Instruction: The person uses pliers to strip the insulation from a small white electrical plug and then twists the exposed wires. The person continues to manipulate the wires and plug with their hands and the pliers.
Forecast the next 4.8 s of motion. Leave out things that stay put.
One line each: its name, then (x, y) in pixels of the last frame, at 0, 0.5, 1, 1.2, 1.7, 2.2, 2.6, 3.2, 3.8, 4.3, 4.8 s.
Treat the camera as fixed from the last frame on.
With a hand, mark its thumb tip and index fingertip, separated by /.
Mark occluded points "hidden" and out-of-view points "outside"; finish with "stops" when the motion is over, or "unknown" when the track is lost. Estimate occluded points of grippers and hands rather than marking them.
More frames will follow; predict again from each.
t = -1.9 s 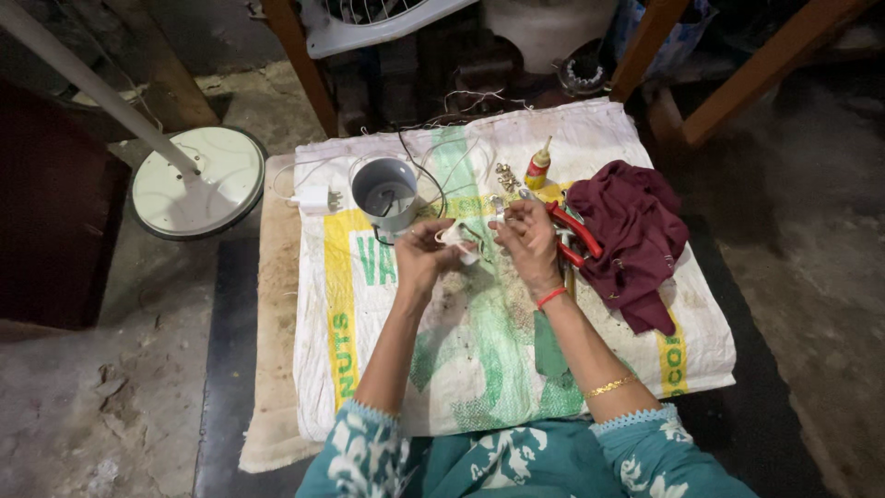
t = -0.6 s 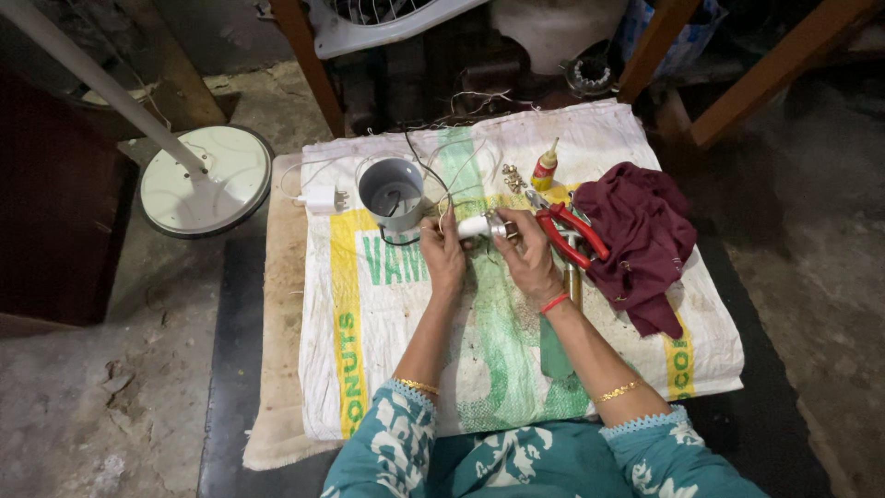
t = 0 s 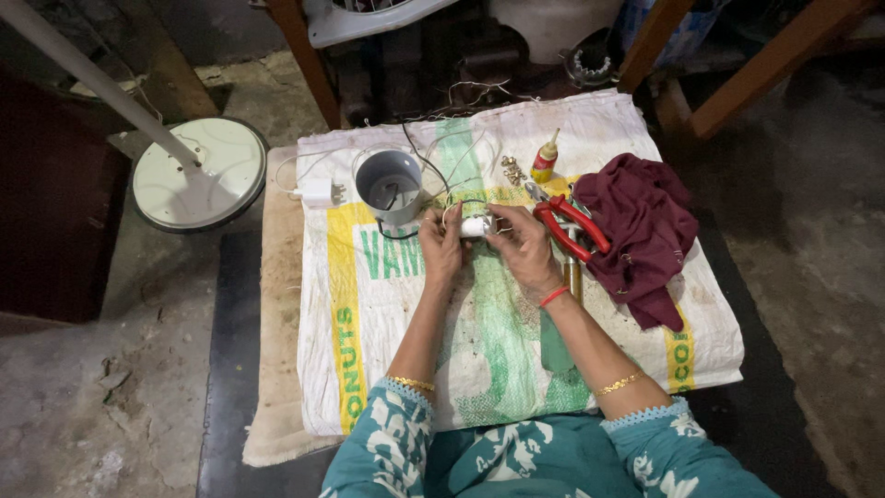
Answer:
small white plug with wires: (474, 225) (491, 234) (480, 230) (480, 231) (491, 239) stops
red-handled pliers: (561, 220) (561, 220) (561, 220) (561, 220) (561, 220) (561, 220) (540, 215) (525, 238) (521, 242) stops
left hand: (456, 207)/(457, 219) (471, 216)/(469, 223) (486, 241)/(481, 222) (488, 242)/(486, 226) (492, 242)/(487, 231) (477, 224)/(477, 222) stops
right hand: (487, 236)/(491, 207) (483, 242)/(486, 224) (493, 232)/(490, 220) (496, 231)/(487, 222) (500, 226)/(497, 217) (500, 228)/(497, 219) (533, 238)/(555, 202) (549, 264)/(540, 237) (553, 275)/(539, 242) stops

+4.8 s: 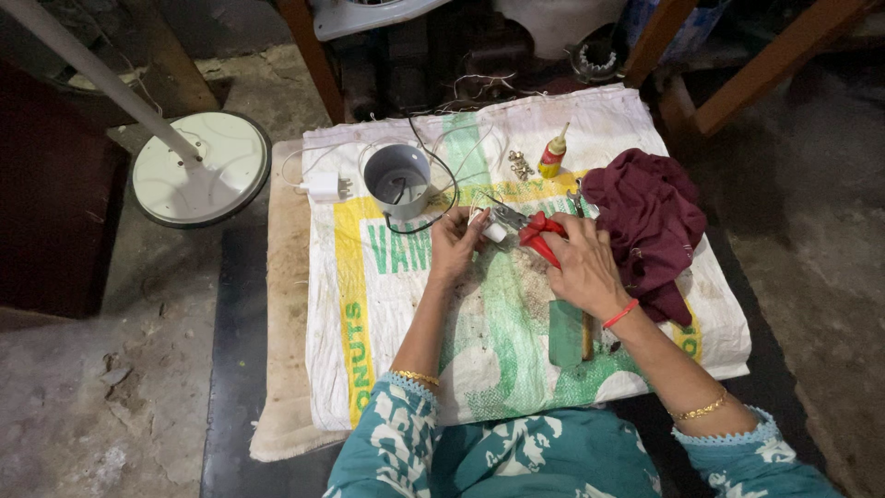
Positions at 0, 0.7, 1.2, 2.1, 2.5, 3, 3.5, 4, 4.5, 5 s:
right hand: (557, 267)/(545, 234) (551, 263)/(543, 240) (539, 281)/(535, 270) (552, 268)/(561, 257) (554, 263)/(557, 247) (561, 264)/(560, 249) (554, 264)/(546, 231) (554, 266)/(545, 232) (550, 259)/(547, 238) (538, 255)/(551, 242)

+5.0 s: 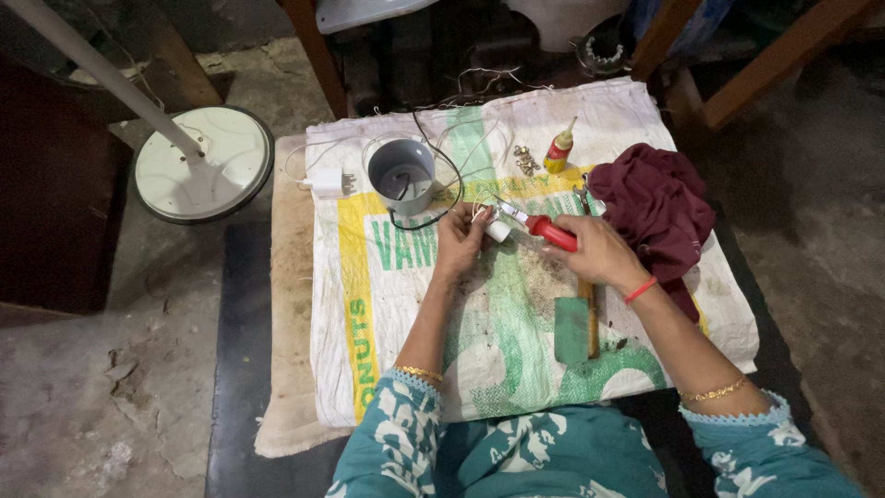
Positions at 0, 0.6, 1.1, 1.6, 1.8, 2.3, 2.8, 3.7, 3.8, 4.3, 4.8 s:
right hand: (544, 254)/(558, 240) (549, 263)/(545, 261) (547, 263)/(544, 257) (544, 262)/(554, 261) (540, 259)/(552, 254) (548, 256)/(555, 236) (555, 258)/(560, 247) (545, 256)/(557, 249) (544, 255)/(558, 249) (545, 255)/(555, 247) (570, 259)/(565, 234)

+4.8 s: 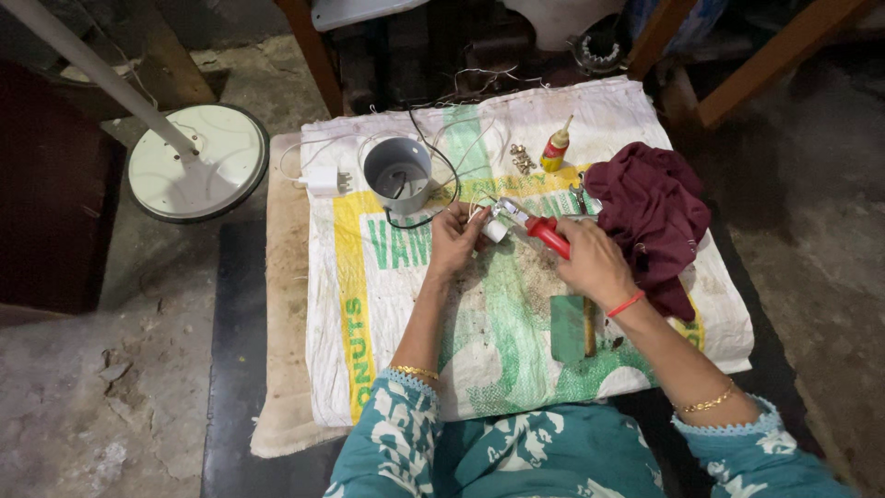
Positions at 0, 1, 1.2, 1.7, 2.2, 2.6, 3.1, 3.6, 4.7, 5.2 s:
right hand: (566, 256)/(561, 232) (554, 264)/(556, 239) (554, 267)/(558, 243) (558, 265)/(558, 243) (558, 268)/(559, 245) (562, 257)/(560, 234) (541, 251)/(553, 234) (541, 259)/(556, 246) (536, 258)/(550, 249) (554, 254)/(557, 238)

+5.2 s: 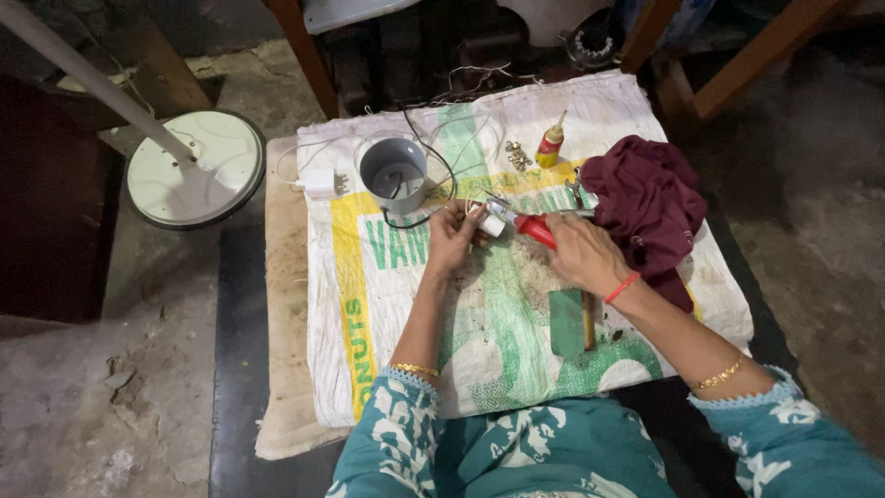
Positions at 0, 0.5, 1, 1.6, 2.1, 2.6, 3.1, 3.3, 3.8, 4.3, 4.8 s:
red-handled pliers: (528, 225) (547, 227) (538, 248) (531, 235) (531, 233) (528, 237) (525, 240) (523, 240) (516, 242) (521, 241) (522, 238)
right hand: (553, 248)/(556, 231) (548, 251)/(567, 248) (534, 275)/(542, 276) (534, 260)/(554, 241) (535, 259)/(553, 236) (545, 260)/(548, 239) (527, 265)/(544, 245) (525, 264)/(540, 247) (515, 264)/(527, 243) (513, 262)/(517, 266) (525, 259)/(539, 246)

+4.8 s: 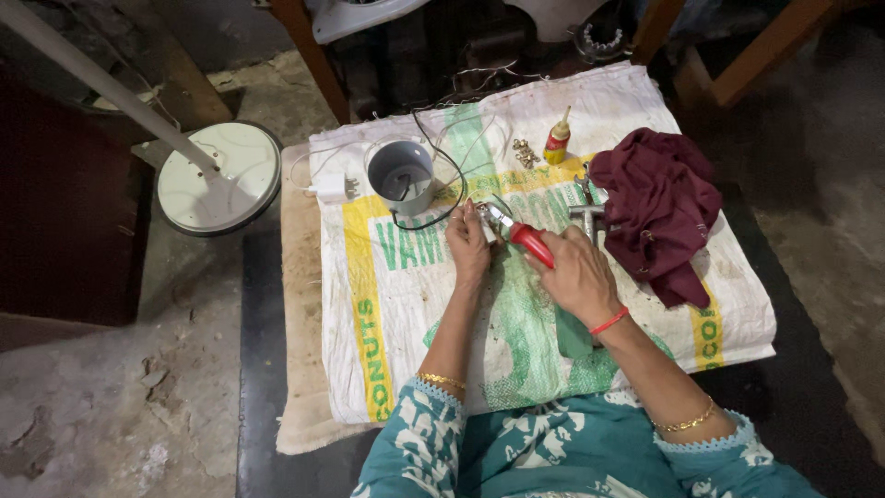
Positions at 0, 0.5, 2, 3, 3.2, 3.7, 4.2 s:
small white plug with wires: (485, 227) (484, 229) (485, 230) (488, 228) (487, 225) (493, 227) (493, 208)
red-handled pliers: (524, 237) (528, 244) (524, 243) (544, 212) (559, 226) stops
left hand: (468, 205)/(482, 214) (467, 204)/(481, 214) (469, 207)/(482, 214) (471, 207)/(477, 208) (475, 208)/(480, 207) (481, 211)/(481, 200) (494, 214)/(492, 203)
right hand: (529, 258)/(543, 245) (530, 274)/(553, 261) (533, 269)/(546, 244) (537, 226)/(564, 210) (493, 223)/(507, 206) (502, 213)/(501, 208) (506, 208)/(509, 211)

